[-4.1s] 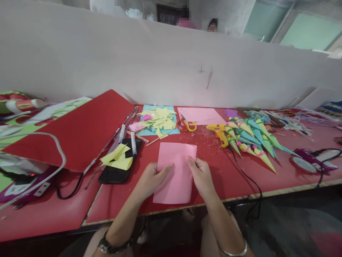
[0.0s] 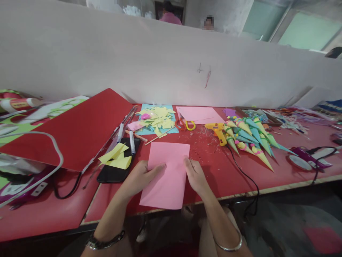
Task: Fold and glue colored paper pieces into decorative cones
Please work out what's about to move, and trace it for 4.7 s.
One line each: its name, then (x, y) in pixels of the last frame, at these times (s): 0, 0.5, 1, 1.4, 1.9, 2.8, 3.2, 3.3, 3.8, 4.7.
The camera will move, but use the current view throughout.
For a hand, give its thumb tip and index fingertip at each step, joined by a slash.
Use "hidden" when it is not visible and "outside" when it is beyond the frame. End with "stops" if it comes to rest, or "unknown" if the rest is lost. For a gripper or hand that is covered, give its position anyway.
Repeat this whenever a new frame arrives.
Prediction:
pink paper sheet: (166, 174) (165, 170) (164, 168) (163, 164) (167, 159) (158, 152) (156, 150) (157, 150) (158, 151) (158, 193)
right hand: (184, 158)/(188, 172) (177, 163)/(179, 175) (171, 170)/(170, 170) (178, 161)/(185, 172) (183, 158)/(186, 168) (177, 162)/(179, 175) (177, 161)/(178, 172) (176, 162)/(178, 173) (186, 156)/(182, 161) (173, 165)/(172, 171)

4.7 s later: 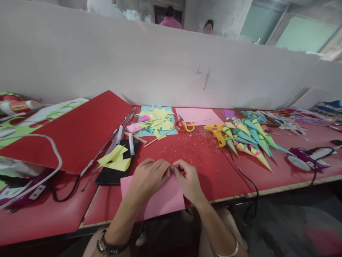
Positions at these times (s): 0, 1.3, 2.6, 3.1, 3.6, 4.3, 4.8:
pink paper sheet: (158, 196) (162, 183) (166, 187) (174, 200) (167, 204) (163, 212) (156, 199)
left hand: (166, 167)/(165, 172) (151, 168)/(149, 174) (155, 174)/(156, 176) (172, 170)/(167, 178) (134, 171)/(136, 178) (161, 191)/(154, 195) (141, 188)/(142, 184)
right hand: (172, 167)/(171, 173) (183, 161)/(178, 159) (186, 167)/(181, 162) (175, 172)/(172, 176) (177, 177)/(176, 181) (168, 186)/(164, 188) (197, 166)/(195, 171)

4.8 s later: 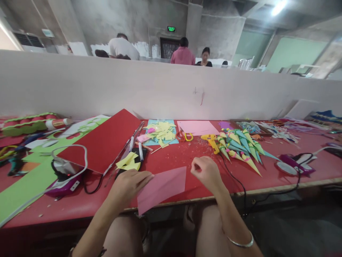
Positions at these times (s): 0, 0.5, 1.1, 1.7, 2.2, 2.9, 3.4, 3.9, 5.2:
pink paper sheet: (161, 188) (169, 193) (170, 191) (164, 188) (171, 178) (176, 165) (169, 160) (171, 164) (170, 166)
left hand: (151, 177)/(151, 179) (166, 176)/(162, 182) (151, 175)/(156, 170) (157, 177)/(158, 179) (165, 170)/(164, 173) (160, 167)/(162, 166) (171, 164)/(163, 173) (158, 154)/(158, 152) (165, 144)/(161, 152)
right hand: (192, 167)/(191, 170) (169, 178)/(171, 183) (181, 176)/(180, 182) (184, 169)/(181, 172) (171, 171)/(174, 175) (191, 157)/(188, 163) (166, 174)/(170, 155) (184, 155)/(181, 161) (190, 150)/(189, 159)

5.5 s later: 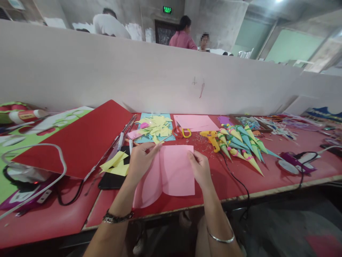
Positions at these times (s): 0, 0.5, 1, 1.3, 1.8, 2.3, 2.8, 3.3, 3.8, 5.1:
pink paper sheet: (166, 172) (190, 160) (186, 155) (191, 150) (205, 147) (186, 163) (191, 175) (192, 176) (196, 176) (193, 176)
pink paper sheet: hidden (159, 167) (159, 155) (157, 157) (144, 154) (161, 158) stops
left hand: (159, 145)/(158, 153) (152, 151)/(149, 140) (158, 149)/(156, 160) (151, 147)/(147, 160) (137, 146)/(139, 149) (155, 162)/(152, 144) (179, 187)/(182, 170) (181, 187)/(181, 169) (178, 181)/(182, 170) (188, 182)/(187, 168)
right hand: (189, 153)/(188, 162) (202, 149)/(198, 157) (187, 158)/(186, 155) (198, 152)/(194, 157) (210, 151)/(206, 151) (195, 161)/(197, 147) (201, 172)/(190, 161) (208, 182)/(202, 184) (212, 180)/(207, 183) (192, 172)/(195, 175)

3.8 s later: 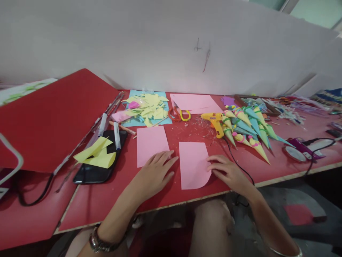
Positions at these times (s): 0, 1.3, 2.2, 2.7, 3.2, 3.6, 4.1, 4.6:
left hand: (173, 172)/(178, 159) (185, 174)/(184, 157) (190, 187)/(185, 156) (190, 187)/(185, 160) (188, 188)/(187, 164) (186, 191)/(187, 166) (183, 194)/(188, 165) (182, 195)/(187, 166)
right hand: (213, 170)/(206, 173) (190, 162)/(193, 165) (186, 160)/(190, 161) (187, 159)/(190, 161) (187, 158)/(190, 161) (187, 158)/(190, 160) (190, 161)/(189, 159) (200, 197)/(190, 189)

